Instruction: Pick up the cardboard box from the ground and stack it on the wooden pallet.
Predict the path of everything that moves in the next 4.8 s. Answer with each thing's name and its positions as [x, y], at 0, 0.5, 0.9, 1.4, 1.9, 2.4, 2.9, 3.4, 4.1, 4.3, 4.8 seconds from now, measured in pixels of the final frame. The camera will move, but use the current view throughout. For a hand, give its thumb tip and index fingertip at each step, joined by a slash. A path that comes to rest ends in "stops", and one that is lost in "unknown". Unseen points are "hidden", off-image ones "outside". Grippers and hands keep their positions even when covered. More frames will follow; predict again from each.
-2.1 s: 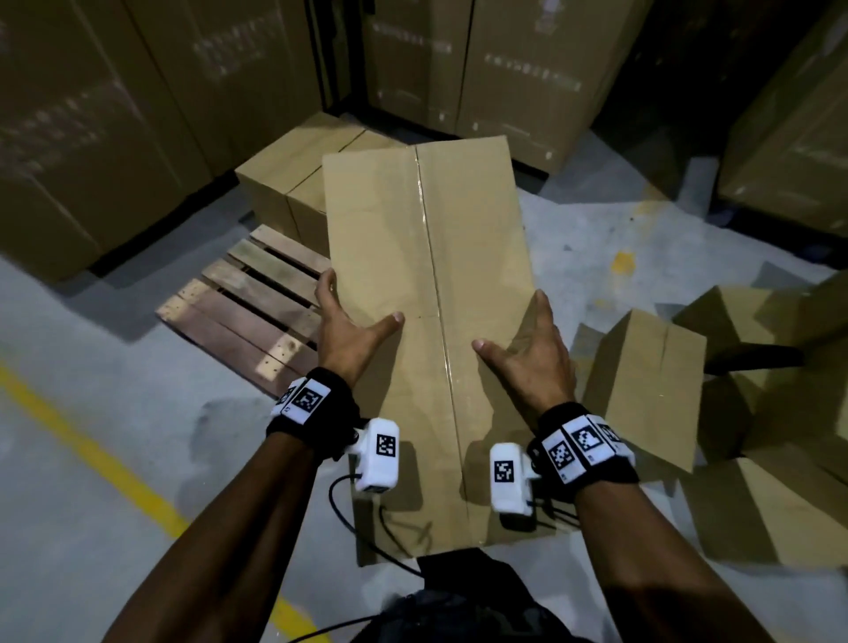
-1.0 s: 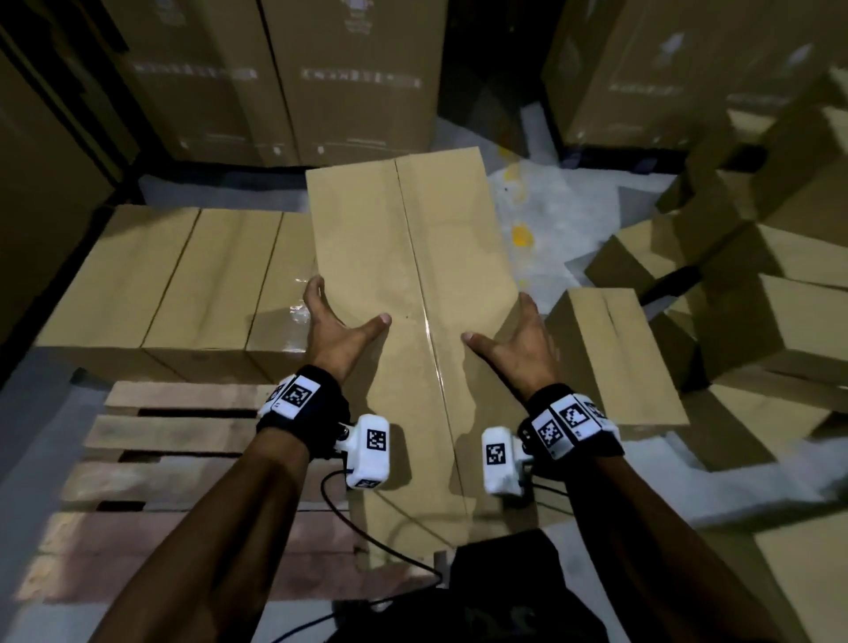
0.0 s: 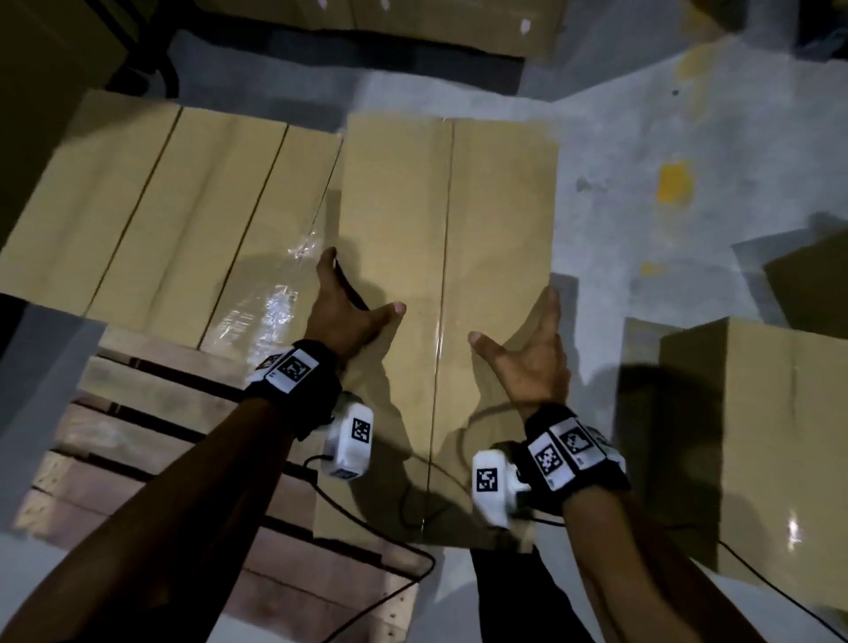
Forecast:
long taped cardboard box: [441, 325] [446, 301] [449, 298] [446, 285] [435, 279] [439, 272] [438, 261] [435, 273] [441, 286] stops
left hand: [398, 304]/[330, 247] [420, 270]/[373, 225] [426, 264]/[385, 227] [423, 249]/[378, 216] [414, 254]/[384, 222] [370, 324]/[355, 278] [330, 385]/[340, 343] [337, 387]/[345, 343] [393, 258]/[370, 231] [402, 240]/[371, 216] [406, 230]/[375, 206]
right hand: [475, 332]/[561, 288] [474, 305]/[541, 280] [473, 297]/[531, 279] [473, 280]/[529, 262] [462, 278]/[516, 254] [458, 285]/[507, 263] [401, 386]/[437, 352] [398, 388]/[438, 351] [440, 212]/[459, 189] [441, 185]/[465, 150] [434, 175]/[459, 144]

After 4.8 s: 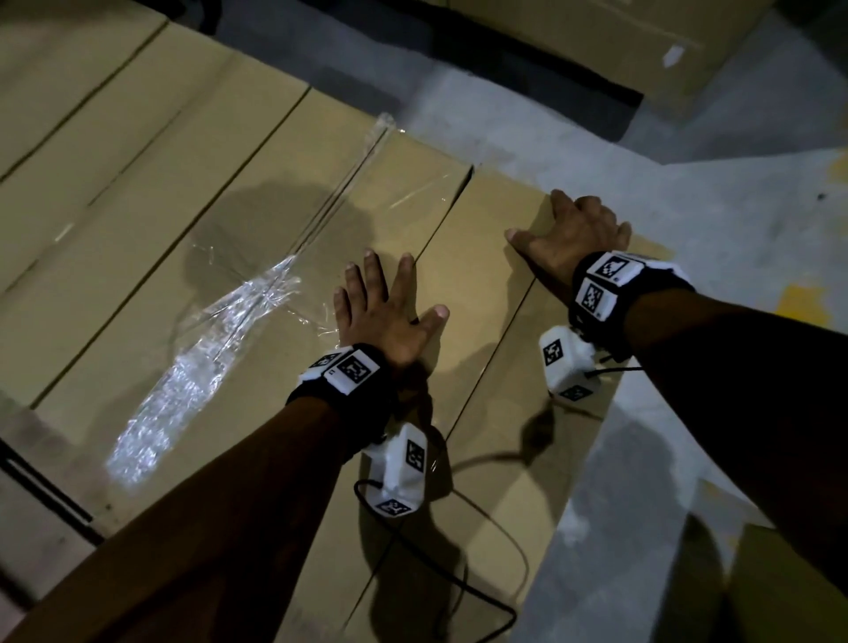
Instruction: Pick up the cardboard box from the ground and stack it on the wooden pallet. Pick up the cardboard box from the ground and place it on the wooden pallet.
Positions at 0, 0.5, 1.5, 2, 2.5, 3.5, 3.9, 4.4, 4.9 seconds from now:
left hand: [442, 304]/[404, 250] [439, 309]/[411, 254] outside/[219, 592] unknown
right hand: [511, 228]/[560, 190] [505, 238]/[555, 201] outside unknown

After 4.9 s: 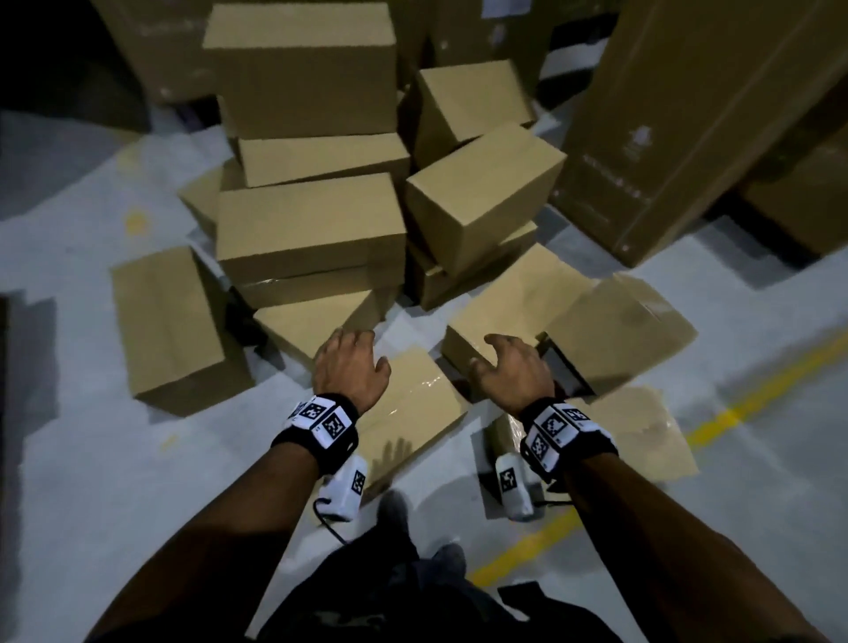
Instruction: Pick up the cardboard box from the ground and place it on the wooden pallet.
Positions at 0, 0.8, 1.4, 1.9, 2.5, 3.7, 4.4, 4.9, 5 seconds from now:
long taped cardboard box: [398, 418] [398, 418] [398, 418] [361, 440] [316, 456] [15, 527] outside hidden hidden
left hand: [380, 362]/[365, 345] [315, 416]/[289, 419] [364, 460]/[355, 502] [375, 449]/[372, 492] [308, 477]/[277, 493] outside outside unknown
right hand: [475, 360]/[489, 340] [392, 353]/[389, 332] [367, 408]/[347, 381] [365, 416]/[339, 387] [327, 441]/[309, 407] [59, 515]/[25, 423] outside unknown

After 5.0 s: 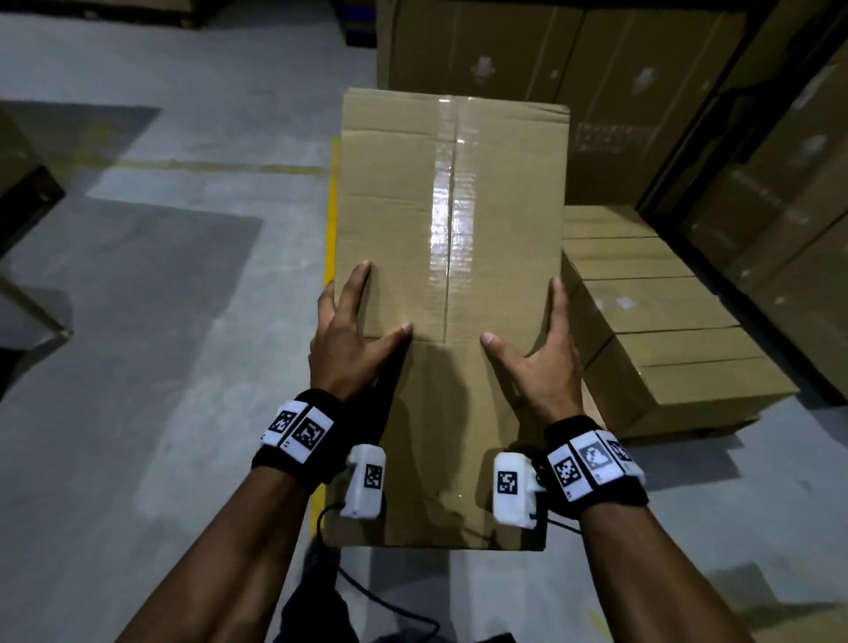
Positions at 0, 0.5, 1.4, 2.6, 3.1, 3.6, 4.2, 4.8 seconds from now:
long taped cardboard box: [448, 318] [383, 198] [417, 115] [470, 128] [477, 165] [479, 211] [485, 217] [487, 218]
left hand: [412, 323]/[363, 261] [358, 195]/[313, 146] [408, 112]/[393, 87] [472, 128]/[484, 115] [481, 167]/[493, 157] [482, 211]/[493, 202] [488, 218]/[497, 207] [492, 217]/[501, 208]
right hand: [485, 337]/[560, 276] [411, 214]/[483, 181] [431, 121]/[478, 109] [481, 135]/[512, 147] [485, 175]/[510, 188] [486, 221]/[508, 233] [493, 226]/[514, 240] [495, 228]/[516, 242]

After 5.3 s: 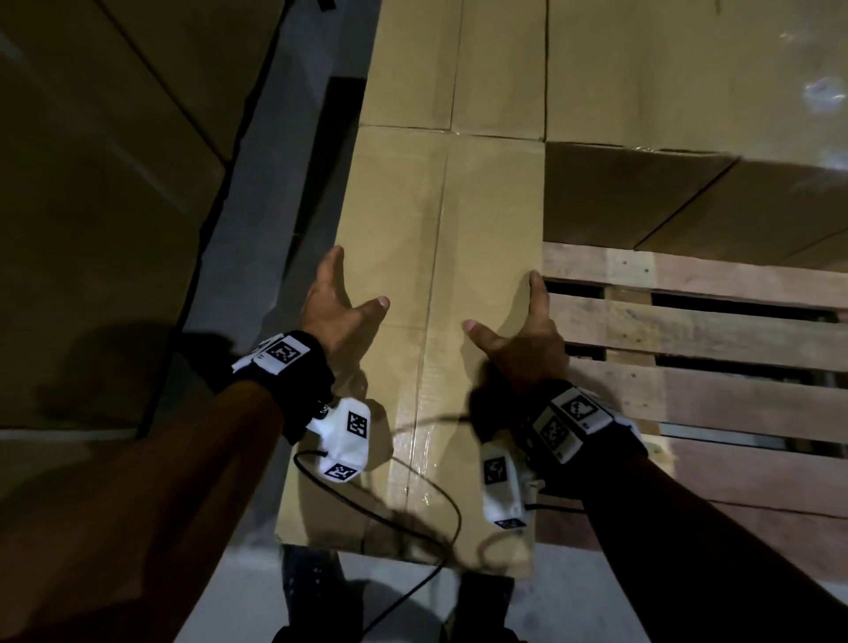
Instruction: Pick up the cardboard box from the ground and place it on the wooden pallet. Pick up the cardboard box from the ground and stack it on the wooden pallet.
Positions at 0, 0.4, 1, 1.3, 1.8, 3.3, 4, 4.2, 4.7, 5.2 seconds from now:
long taped cardboard box: [428, 338] [428, 338] [432, 340] [408, 409] [400, 431] hidden hidden hidden hidden hidden
left hand: [381, 296]/[333, 246] [380, 296]/[332, 245] [362, 427]/[353, 361] [346, 566]/[372, 478] [328, 556]/[365, 485] unknown
right hand: [473, 321]/[541, 273] [471, 318]/[537, 271] [451, 466]/[469, 397] [442, 561]/[463, 482] [463, 560]/[471, 487] unknown

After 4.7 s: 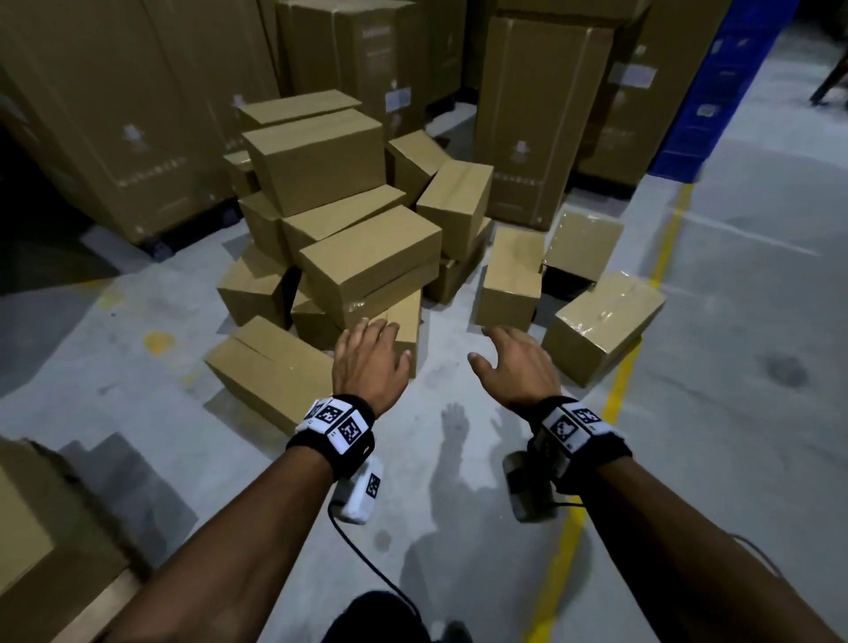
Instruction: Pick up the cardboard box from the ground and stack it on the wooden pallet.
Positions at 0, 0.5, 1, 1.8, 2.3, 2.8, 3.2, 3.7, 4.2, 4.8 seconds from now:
long taped cardboard box: [456, 203] [456, 203] [456, 203] [456, 203] [456, 203] [457, 204] [459, 204] [466, 209] [470, 206] [489, 167]
left hand: [406, 348]/[394, 322] [421, 249]/[408, 238] [401, 198]/[390, 192] [424, 149]/[415, 148] [442, 154]/[431, 154] [447, 186]/[436, 182] [450, 190]/[440, 181] [457, 188]/[444, 180] [461, 182]/[443, 176] [475, 146]/[454, 134]
right hand: [473, 351]/[488, 327] [471, 251]/[479, 240] [442, 193]/[446, 190] [456, 151]/[458, 150] [475, 163]/[487, 166] [465, 182]/[481, 184] [470, 182]/[487, 180] [477, 187]/[495, 184] [480, 182]/[496, 183] [500, 144]/[523, 138]

